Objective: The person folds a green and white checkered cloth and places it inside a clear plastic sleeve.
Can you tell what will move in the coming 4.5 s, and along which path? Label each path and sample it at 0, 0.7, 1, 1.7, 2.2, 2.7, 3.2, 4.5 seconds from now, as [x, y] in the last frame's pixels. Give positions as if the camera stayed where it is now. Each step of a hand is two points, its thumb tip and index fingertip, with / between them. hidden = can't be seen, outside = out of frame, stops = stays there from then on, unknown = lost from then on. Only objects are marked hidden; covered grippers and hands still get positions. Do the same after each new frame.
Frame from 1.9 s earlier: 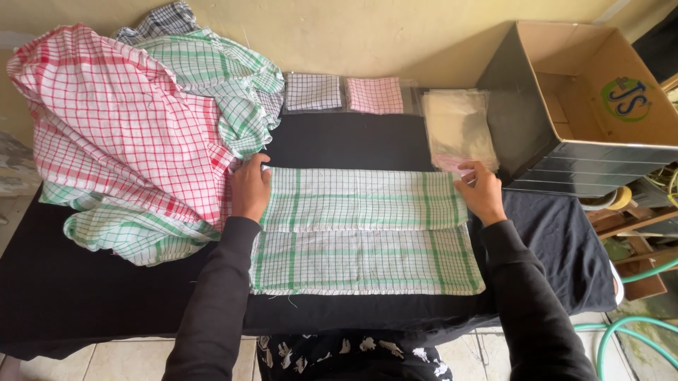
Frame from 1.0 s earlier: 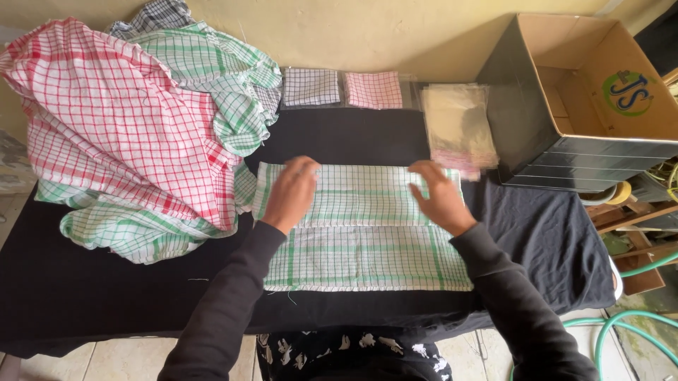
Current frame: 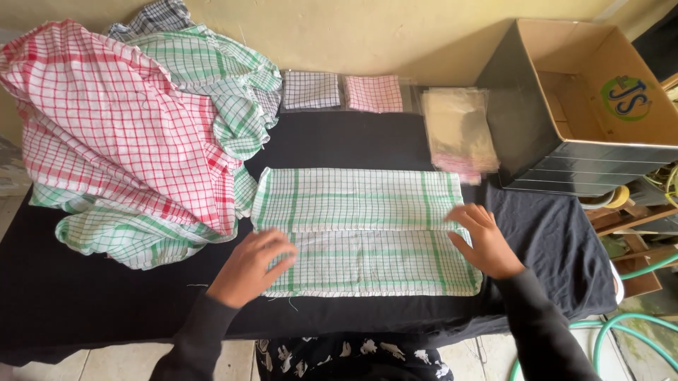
green and white checkered cloth: [363, 232] [365, 226] [364, 204] [362, 198] stops
left hand: [293, 263]/[293, 254] [262, 252]/[261, 251] [267, 185]/[266, 182] [270, 174]/[269, 174] [267, 173]/[264, 176] [264, 173]/[262, 175] [300, 176]/[299, 168] [346, 196]/[343, 177]
right hand: [450, 236]/[445, 223] [485, 254]/[481, 248] [463, 193]/[464, 187] [452, 177]/[454, 172] [451, 174]/[453, 170] [451, 178]/[452, 172] [407, 177]/[407, 172] [377, 201]/[375, 176]

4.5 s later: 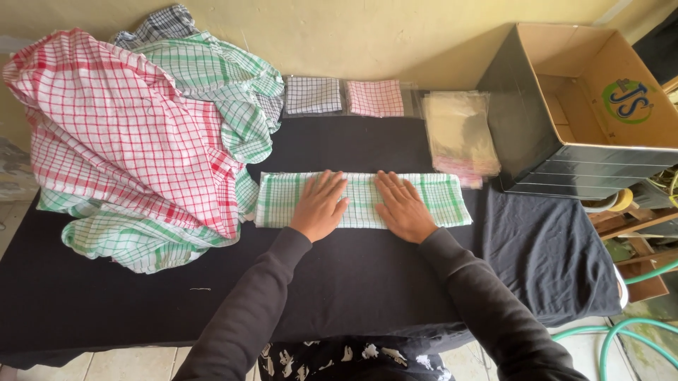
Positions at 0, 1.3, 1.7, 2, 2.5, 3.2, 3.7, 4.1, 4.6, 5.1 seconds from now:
green and white checkered cloth: [361, 200] [361, 201] [384, 200] [394, 198] [399, 193] [414, 200] [405, 205] stops
left hand: [347, 199]/[345, 180] [283, 173]/[268, 169] [346, 167]/[337, 146] [383, 182]/[377, 156] [357, 221]/[352, 189] [369, 224]/[367, 195] [364, 217]/[363, 187] [368, 179]/[368, 171] [367, 182]/[366, 173] [392, 211]/[393, 188]
right hand: [378, 204]/[376, 179] [336, 219]/[328, 204] [340, 177]/[333, 172] [376, 176]/[369, 171] [422, 174]/[426, 173] [447, 184]/[458, 184] [444, 190]/[447, 191] [447, 193]/[450, 195] [446, 196]/[455, 193] [405, 209]/[407, 183]

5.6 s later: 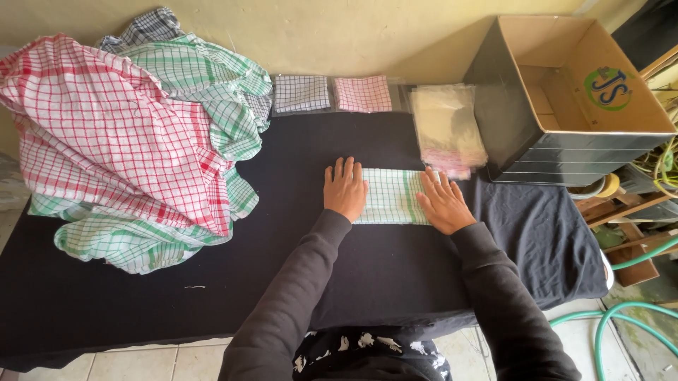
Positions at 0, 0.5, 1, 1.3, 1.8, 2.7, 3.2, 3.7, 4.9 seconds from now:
green and white checkered cloth: [394, 197] [395, 197] [410, 196] [419, 194] [418, 193] [407, 198] stops
left hand: [365, 183]/[356, 167] [360, 173]/[346, 175] [403, 157]/[391, 160] [423, 178]/[407, 162] [397, 215]/[398, 194] [388, 221]/[395, 216] [397, 227]/[405, 223] [415, 250]/[417, 233] [391, 206]/[395, 201]
right hand: [418, 196]/[421, 173] [394, 170]/[385, 161] [390, 168]/[405, 158] [416, 182]/[425, 162] [428, 182]/[416, 173] [417, 205]/[415, 184] [426, 204]/[425, 185] [393, 209]/[381, 192] [442, 154]/[451, 127]

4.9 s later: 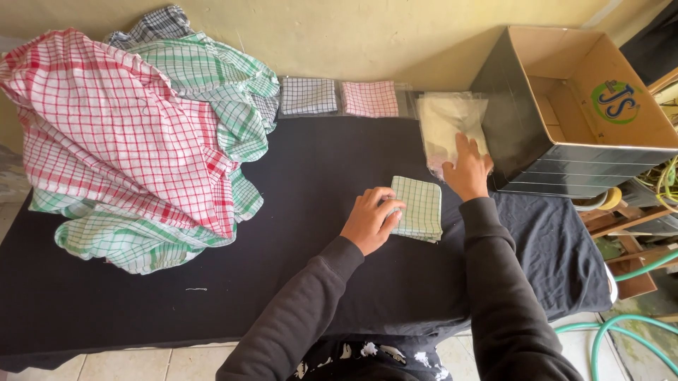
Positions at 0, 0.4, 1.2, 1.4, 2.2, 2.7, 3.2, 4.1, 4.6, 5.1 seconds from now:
clear plastic sleeve: [453, 132] [395, 128] [358, 158] [362, 160] [365, 173] [363, 174] [366, 152] [358, 163] [344, 174] [352, 173]
left hand: [398, 213]/[402, 208] [364, 177]/[347, 158] [342, 168]/[336, 165] [348, 172]/[342, 169] [347, 178]/[337, 184] [337, 164]/[335, 171] [337, 163]/[337, 162] [315, 159]/[327, 150] [330, 165]/[332, 147] [330, 159]/[348, 153]
right hand: [448, 162]/[458, 135] [424, 148]/[423, 133] [425, 161]/[418, 153] [395, 168]/[394, 161] [388, 170]/[400, 150] [393, 169]/[394, 177] [406, 160]/[405, 169] [368, 195]/[361, 190] [368, 202]/[348, 185] [365, 197]/[351, 177]

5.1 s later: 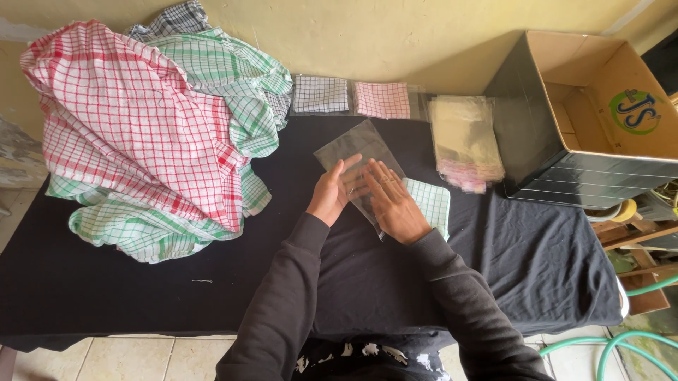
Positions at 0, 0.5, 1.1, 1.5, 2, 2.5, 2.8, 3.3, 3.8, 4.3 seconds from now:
green and white checkered cloth: [425, 208] [425, 208] [425, 208] [425, 208] [425, 208] [420, 213] [423, 216] [384, 221] [378, 212] [372, 203]
clear plastic sleeve: [361, 173] [359, 174] [357, 173] [352, 172] [327, 166] [331, 168] [329, 167] [328, 162] [348, 157] [347, 147]
left hand: [340, 157]/[358, 152] [316, 149]/[324, 162] [342, 163]/[339, 143] [353, 164]/[342, 145] [317, 148]/[309, 135] [331, 152]/[321, 135] [327, 152]/[315, 133] [324, 163]/[312, 127] [356, 173]/[354, 140] [376, 181]/[373, 155]
right hand: [373, 197]/[360, 176] [362, 207]/[349, 181] [356, 209]/[351, 175] [358, 209]/[342, 186] [419, 184]/[415, 171] [421, 204]/[432, 192] [431, 205]/[435, 194] [381, 205]/[386, 197] [381, 190]/[384, 188] [391, 174]/[384, 178]

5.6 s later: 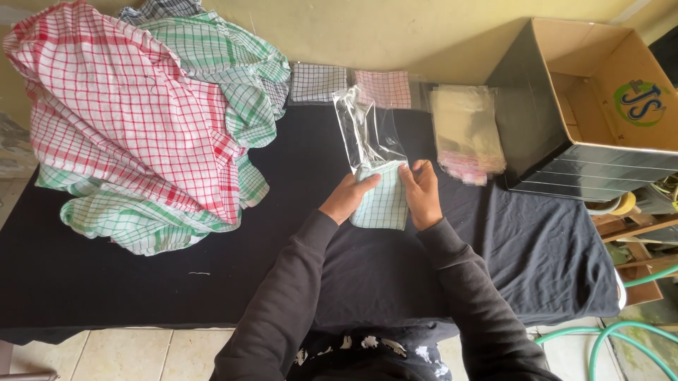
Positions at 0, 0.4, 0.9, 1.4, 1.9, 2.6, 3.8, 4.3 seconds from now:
green and white checkered cloth: [380, 195] [379, 192] [383, 190] [371, 178] [373, 176] [368, 160] [381, 147] [371, 158]
clear plastic sleeve: [370, 135] [365, 134] [378, 133] [358, 132] [364, 151] [363, 148] [376, 141] [356, 144]
left hand: [392, 171]/[388, 175] [384, 177]/[388, 168] [389, 182]/[393, 171] [369, 166]/[372, 161] [366, 168]/[370, 156] [364, 169]/[368, 151] [335, 143]/[372, 138] [356, 153]/[356, 147]
right hand: [406, 166]/[415, 168] [397, 169]/[412, 168] [402, 166]/[414, 174] [395, 178]/[405, 174] [391, 170]/[401, 171] [388, 178]/[394, 169] [389, 177]/[389, 148] [397, 172]/[381, 154]

